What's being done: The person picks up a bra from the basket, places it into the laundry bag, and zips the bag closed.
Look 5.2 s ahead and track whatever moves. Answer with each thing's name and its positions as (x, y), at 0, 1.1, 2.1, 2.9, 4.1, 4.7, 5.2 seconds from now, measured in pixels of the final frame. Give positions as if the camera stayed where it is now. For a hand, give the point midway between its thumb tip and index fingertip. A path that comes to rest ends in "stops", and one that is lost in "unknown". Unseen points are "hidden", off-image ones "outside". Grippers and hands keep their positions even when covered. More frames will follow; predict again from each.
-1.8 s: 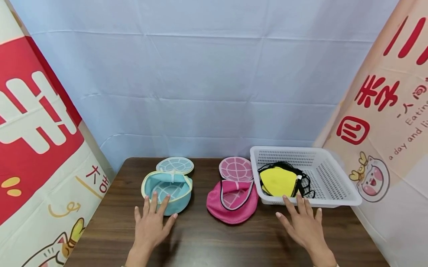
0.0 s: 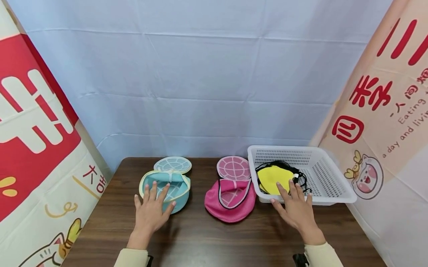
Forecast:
left hand: (177, 193) (172, 197) (195, 200) (210, 201) (220, 192) (224, 191) (225, 192)
right hand: (280, 191) (283, 195) (287, 185) (287, 178) (288, 171) (292, 172) (291, 173)

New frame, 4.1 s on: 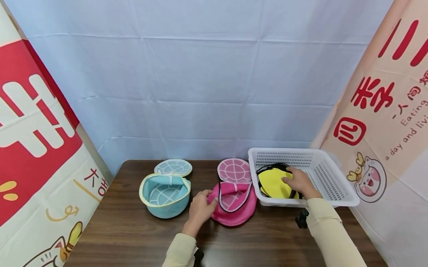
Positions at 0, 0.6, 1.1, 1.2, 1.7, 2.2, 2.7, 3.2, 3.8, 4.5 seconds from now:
right hand: (289, 174) (293, 174) (293, 176) (293, 176) (292, 179) (294, 180) (291, 179) (292, 180) (293, 180) (298, 178)

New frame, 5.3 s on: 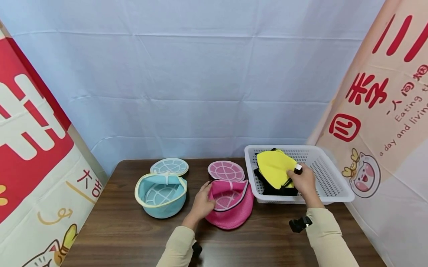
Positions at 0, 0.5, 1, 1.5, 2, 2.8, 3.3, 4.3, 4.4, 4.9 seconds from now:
yellow bra with black straps: (276, 168) (271, 165) (262, 163) (256, 161) (247, 158) (233, 165) (230, 168) (235, 178) (235, 179) (230, 184)
right hand: (296, 168) (291, 164) (283, 162) (277, 156) (268, 153) (252, 161) (248, 165) (253, 170) (252, 170) (245, 175)

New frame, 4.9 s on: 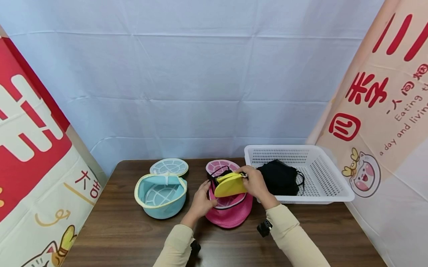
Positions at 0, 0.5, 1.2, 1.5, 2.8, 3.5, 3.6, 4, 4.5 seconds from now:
yellow bra with black straps: (230, 184) (228, 191) (226, 198) (225, 199) (224, 196) (221, 197) stops
pink mesh laundry bag: (229, 205) (228, 208) (228, 209) (227, 210) (226, 211) (223, 213) stops
right hand: (245, 175) (240, 181) (229, 187) (227, 189) (237, 182) (230, 189) (229, 191) stops

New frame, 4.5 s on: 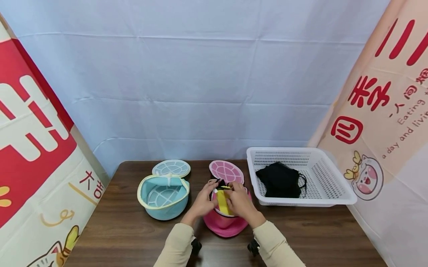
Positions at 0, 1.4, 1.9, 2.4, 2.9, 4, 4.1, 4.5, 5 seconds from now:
pink mesh laundry bag: (226, 217) (227, 216) (227, 213) (226, 212) (226, 211) (226, 207) stops
left hand: (221, 192) (227, 191) (226, 189) (223, 188) (219, 189) (215, 188) stops
right hand: (230, 195) (226, 200) (226, 200) (226, 200) (227, 198) (235, 173) (235, 172) (238, 169) (241, 170)

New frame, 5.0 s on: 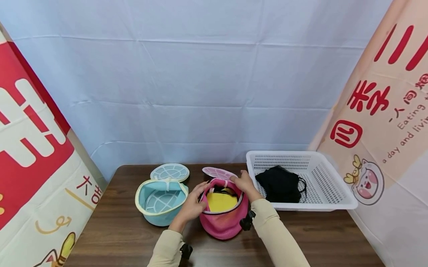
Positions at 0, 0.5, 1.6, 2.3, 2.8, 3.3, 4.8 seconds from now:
left hand: (213, 193) (212, 193) (211, 193) (211, 193) (208, 193) (207, 194) (203, 190)

